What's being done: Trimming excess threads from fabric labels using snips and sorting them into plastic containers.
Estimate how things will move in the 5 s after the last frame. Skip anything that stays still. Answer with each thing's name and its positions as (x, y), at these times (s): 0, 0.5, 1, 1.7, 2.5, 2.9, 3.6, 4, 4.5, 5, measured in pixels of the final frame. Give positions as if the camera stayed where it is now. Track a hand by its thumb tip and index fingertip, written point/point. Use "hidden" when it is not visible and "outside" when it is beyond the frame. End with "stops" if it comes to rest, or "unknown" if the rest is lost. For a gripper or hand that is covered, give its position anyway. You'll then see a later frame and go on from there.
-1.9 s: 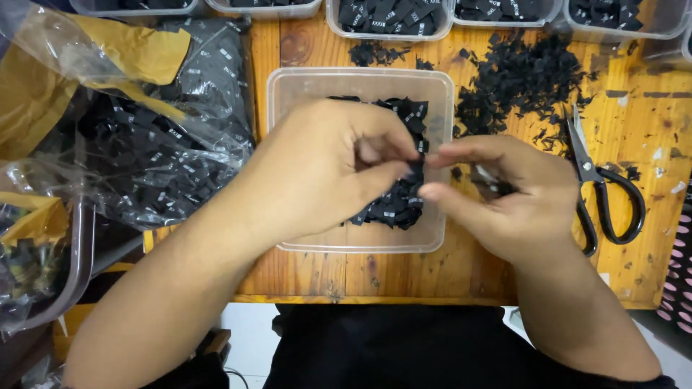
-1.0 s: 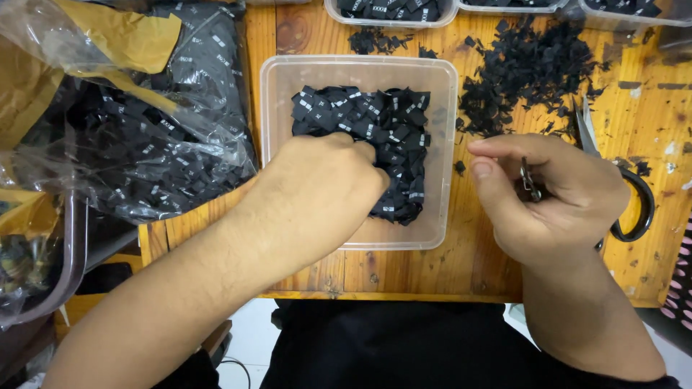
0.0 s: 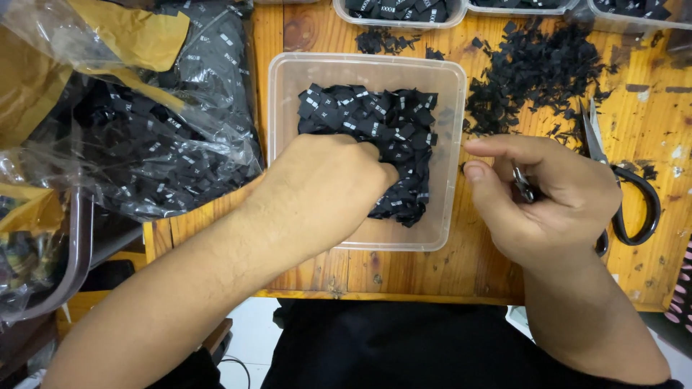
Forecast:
black thread snips: (522, 184) (523, 184) (522, 187) (509, 190) (514, 171) (514, 168) (520, 166) (520, 165) (518, 172) (461, 172)
left hand: (345, 182)/(368, 191) (353, 190)/(364, 201) (331, 181)/(364, 185) (326, 189)/(354, 200) (304, 168)/(300, 197) (341, 177)/(419, 146) (372, 198)/(415, 161) (341, 184)/(347, 191) (359, 150)/(370, 153) (376, 214)/(355, 202)
right hand: (477, 157)/(478, 147) (479, 157)/(479, 142) (474, 159)/(478, 147) (465, 165)/(468, 146) (475, 149)/(490, 121) (474, 147)/(500, 111) (486, 146)/(519, 101) (483, 147)/(513, 105) (478, 151)/(497, 114) (432, 168)/(432, 146)

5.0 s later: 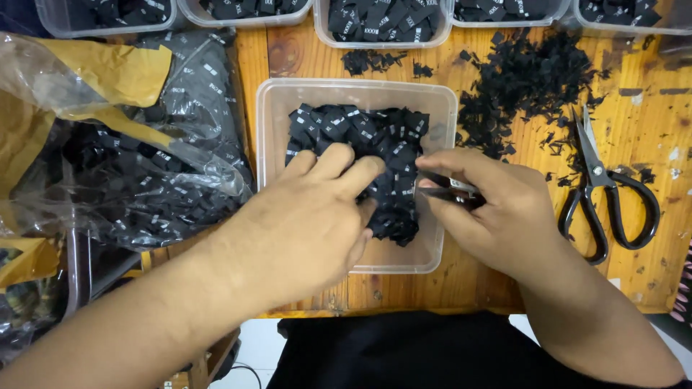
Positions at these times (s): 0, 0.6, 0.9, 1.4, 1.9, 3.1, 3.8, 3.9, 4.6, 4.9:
black thread snips: (454, 190) (455, 187) (457, 185) (457, 185) (471, 176) (453, 193) (478, 197) (480, 194) (605, 134) (569, 139)
square clear plastic container of labels: (356, 175) (355, 174) (357, 169) (360, 166) (365, 163) (353, 191) stops
small black fabric label: hidden hidden hidden hidden hidden (404, 196) hidden hidden hidden (511, 134)
left hand: (371, 236)/(350, 222) (384, 224)/(357, 210) (392, 201)/(377, 204) (359, 161)/(377, 161) (371, 165)/(379, 159) (409, 204)/(397, 198) (415, 202)/(417, 192) (420, 200)/(421, 192) (504, 177)/(488, 176) (518, 142)/(528, 89)
right hand: (426, 186)/(423, 166) (427, 179)/(421, 160) (424, 179)/(422, 158) (426, 177)/(423, 151) (438, 171)/(430, 142) (415, 199)/(412, 189) (423, 200)/(423, 190) (429, 198)/(436, 200) (542, 131)/(537, 133) (512, 138)/(510, 143)

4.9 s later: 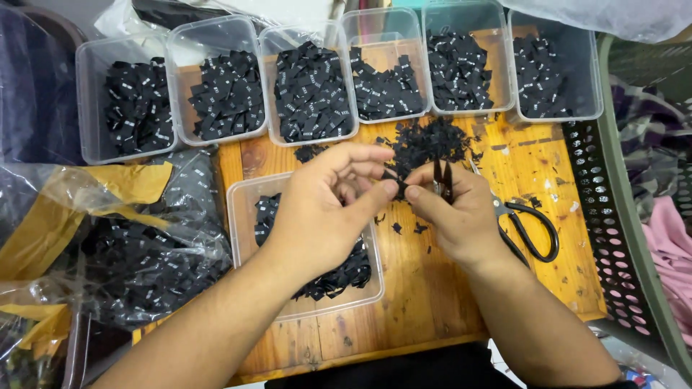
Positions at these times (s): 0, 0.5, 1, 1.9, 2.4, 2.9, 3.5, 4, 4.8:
black thread snips: (443, 184) (429, 195) (432, 193) (423, 200) (422, 206) (419, 208) (417, 211) (410, 215) (414, 217)
small black fabric label: (399, 185) (382, 194) (391, 196) (383, 201) (379, 207) (377, 208) (374, 211) (365, 218) (368, 219)
left hand: (393, 187)/(392, 157) (367, 195)/(369, 177) (320, 197)/(322, 190) (285, 211)/(294, 224) (295, 219)/(299, 229) (283, 218)/(294, 216) (300, 219)/(312, 225) (292, 214)/(294, 221) (315, 230)/(308, 222)
right hand: (409, 189)/(409, 192) (399, 203)/(393, 191) (401, 197)/(404, 204) (398, 199)/(399, 207) (397, 205)/(396, 214) (393, 206)/(393, 212) (393, 209)/(392, 220) (380, 217)/(378, 214) (386, 218)/(381, 216)

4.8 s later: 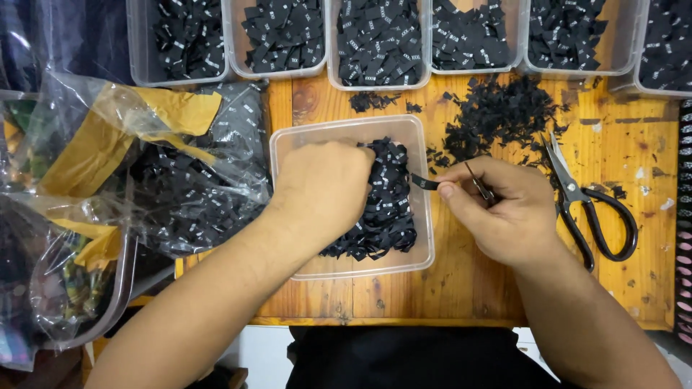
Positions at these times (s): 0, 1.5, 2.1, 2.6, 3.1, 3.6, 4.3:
black thread snips: (480, 187) (466, 191) (554, 153) (549, 155) (541, 162) (533, 163) (516, 165)
small black fabric label: (425, 183) (411, 186) (451, 171) (482, 160) (477, 164) hidden hidden
left hand: (361, 187)/(354, 177) (401, 188)/(405, 195) (431, 166)/(411, 191) (331, 157)/(355, 149) (339, 196)/(332, 178) (338, 180)/(353, 163) (327, 189)/(341, 193)
right hand: (447, 185)/(441, 181) (423, 207)/(423, 181) (500, 151)/(495, 168) (498, 147)/(501, 151) (490, 155)/(499, 153) (483, 158)/(490, 155) (470, 159)/(478, 156)

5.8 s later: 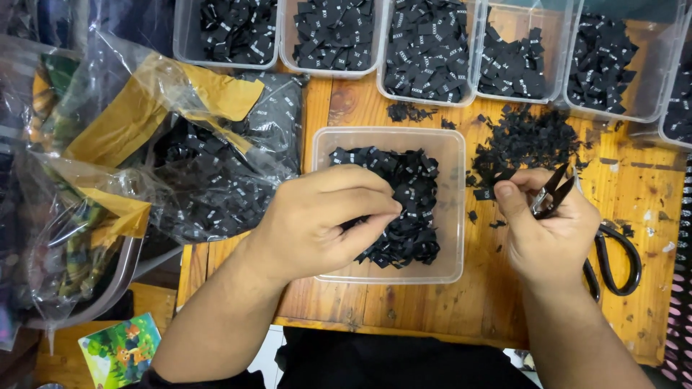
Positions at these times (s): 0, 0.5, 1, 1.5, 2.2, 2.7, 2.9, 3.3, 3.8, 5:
black thread snips: (551, 193) (550, 195) (552, 194) (517, 216) (505, 234) (497, 250) (488, 253) (493, 248) (504, 240) (499, 228)
small black fabric label: (486, 193) (483, 194) (485, 200) (456, 215) (441, 200) (450, 247) (444, 248) (440, 236) (438, 222) (493, 206)
left hand: (392, 209)/(395, 212) (389, 197)/(389, 186) (380, 179)/(390, 186) (379, 181)/(393, 188) (398, 228)/(435, 208) (435, 265)/(465, 223) (438, 251)/(458, 236) (438, 238)/(454, 217) (430, 230)/(446, 208) (488, 214)/(492, 213)
right hand: (505, 182)/(513, 184) (506, 185)/(512, 186) (504, 190)/(511, 188) (473, 210)/(472, 207) (461, 228)/(462, 210) (451, 249)/(458, 247) (438, 256)/(447, 246) (446, 250)/(451, 234) (466, 238)/(461, 221) (499, 240)/(473, 210)

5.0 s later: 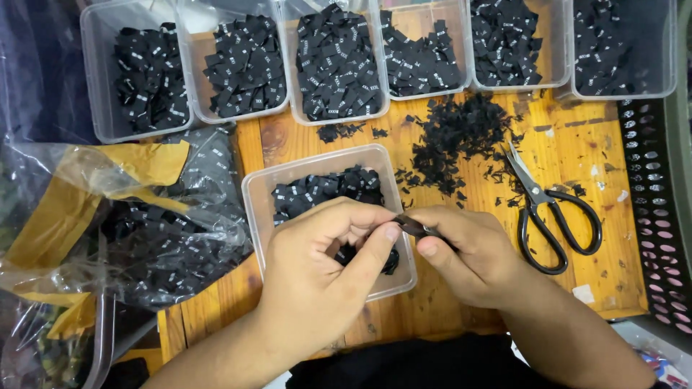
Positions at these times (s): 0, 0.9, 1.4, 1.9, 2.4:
black thread snips: (426, 231) (428, 231) (434, 225) (433, 223) (441, 205)
small black fabric label: (397, 220) (401, 218) (417, 209) (418, 207) (418, 201)
left hand: (393, 230)/(398, 227) (399, 228)/(403, 230) (410, 216)/(414, 221) (413, 213)/(416, 223) (410, 209)/(421, 198)
right hand: (426, 244)/(402, 219) (422, 243)/(401, 222) (429, 232)/(412, 232) (425, 227)/(412, 230) (449, 214)/(428, 217)

